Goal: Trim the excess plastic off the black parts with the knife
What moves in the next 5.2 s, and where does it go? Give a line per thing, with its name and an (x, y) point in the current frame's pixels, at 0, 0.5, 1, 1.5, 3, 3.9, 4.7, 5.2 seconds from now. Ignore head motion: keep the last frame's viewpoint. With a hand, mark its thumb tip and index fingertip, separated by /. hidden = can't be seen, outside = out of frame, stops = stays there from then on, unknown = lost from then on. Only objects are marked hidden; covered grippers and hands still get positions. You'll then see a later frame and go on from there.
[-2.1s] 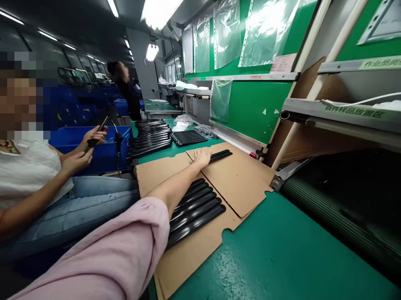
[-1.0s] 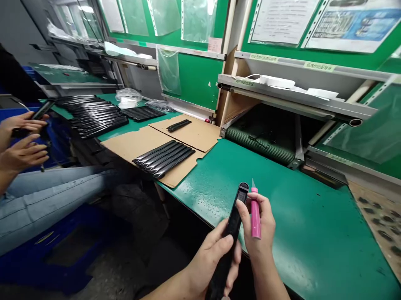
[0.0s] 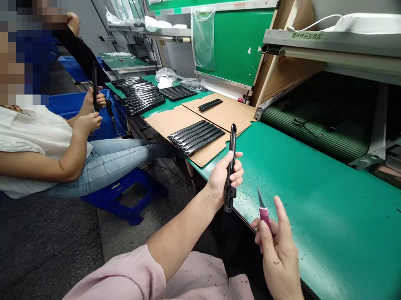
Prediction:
long black plastic part: (231, 168) (237, 175) (243, 188) (225, 167) (217, 185) (240, 204) (245, 228) (254, 239)
pink-handled knife: (264, 217) (255, 227) (278, 223) (287, 215) (310, 211) (259, 222) (285, 215) (315, 213)
left hand: (233, 152)/(243, 154) (237, 155)/(246, 163) (248, 163)/(252, 177) (246, 175)/(246, 180) (237, 183)/(231, 181) (243, 167)/(249, 187) (257, 188)/(259, 209) (277, 243)/(258, 239)
right hand: (265, 223)/(272, 202) (252, 227)/(245, 213) (269, 216)/(270, 207) (264, 206)/(262, 211) (303, 214)/(303, 205) (240, 224)/(248, 217) (276, 208)/(276, 199) (309, 195)/(288, 190)

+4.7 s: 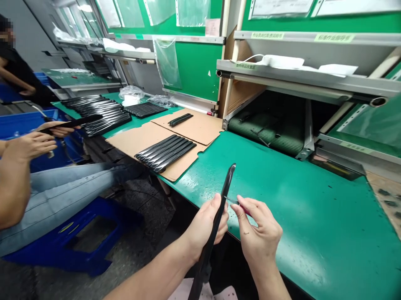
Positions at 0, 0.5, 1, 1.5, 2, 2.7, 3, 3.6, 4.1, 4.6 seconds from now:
long black plastic part: (214, 232) (222, 240) (199, 238) (209, 244) (205, 245) (192, 216) (194, 219) (204, 232) (209, 203) (213, 191)
pink-handled knife: (246, 210) (266, 202) (266, 216) (268, 215) (269, 213) (233, 237) (233, 243) (244, 231) (253, 224) (228, 238)
left hand: (221, 191)/(226, 211) (241, 237)/(227, 240) (211, 197)/(221, 215) (221, 205)/(228, 221) (223, 209)/(225, 221) (200, 213)/(195, 218) (206, 215)/(199, 222) (205, 235)/(205, 238) (210, 198)/(212, 204) (210, 170)/(220, 175)
right hand: (239, 206)/(238, 198) (258, 188)/(247, 188) (246, 202)/(244, 191) (243, 198)/(243, 193) (248, 203)/(247, 195) (209, 258)/(231, 246) (209, 265)/(236, 255) (227, 230)/(233, 234) (236, 220)/(234, 229) (207, 235)/(214, 226)

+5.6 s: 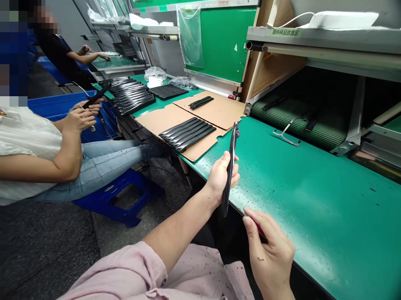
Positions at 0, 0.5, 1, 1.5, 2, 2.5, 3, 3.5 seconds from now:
long black plastic part: (229, 170) (228, 172) (226, 172) (220, 167) (226, 168) (236, 182) (248, 192) (245, 196)
pink-handled knife: (259, 229) (260, 232) (246, 230) (246, 221) (248, 215) (261, 211) (292, 176) (302, 176)
left hand: (228, 150)/(237, 160) (228, 151)/(236, 161) (224, 154)/(234, 161) (226, 151)/(230, 154) (223, 148)/(234, 157) (237, 155)/(242, 171) (252, 173)/(251, 193) (247, 180)/(251, 198)
right hand: (248, 221)/(244, 213) (223, 223)/(241, 234) (225, 220)/(235, 235) (228, 212)/(233, 228) (250, 216)/(240, 207) (249, 206)/(248, 200) (280, 167)/(283, 162) (295, 172)/(288, 167)

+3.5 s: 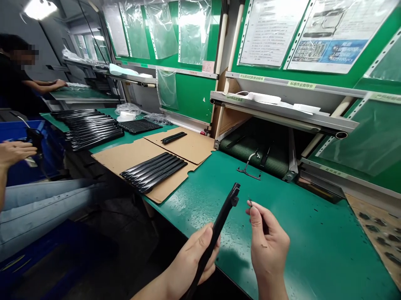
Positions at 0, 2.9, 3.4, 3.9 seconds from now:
long black plastic part: (212, 243) hidden (136, 228) (159, 197)
left hand: (213, 224)/(218, 245) outside/(76, 200) (143, 197)/(159, 191) (165, 188)/(167, 185)

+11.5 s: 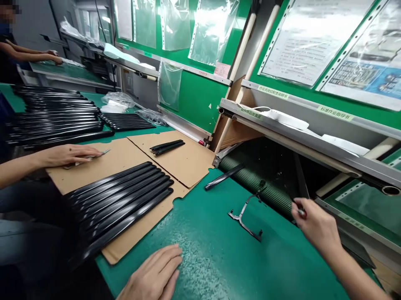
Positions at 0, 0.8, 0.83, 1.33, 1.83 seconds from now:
pink-handled knife: (301, 212) (285, 238) (285, 239) (273, 258) outside
branched black plastic runner: (244, 212) (244, 214) (244, 214) (252, 226) outside
right hand: (294, 206)/(294, 204) (244, 203)/(251, 213) (244, 203)/(251, 212) (250, 227)/(253, 233) outside

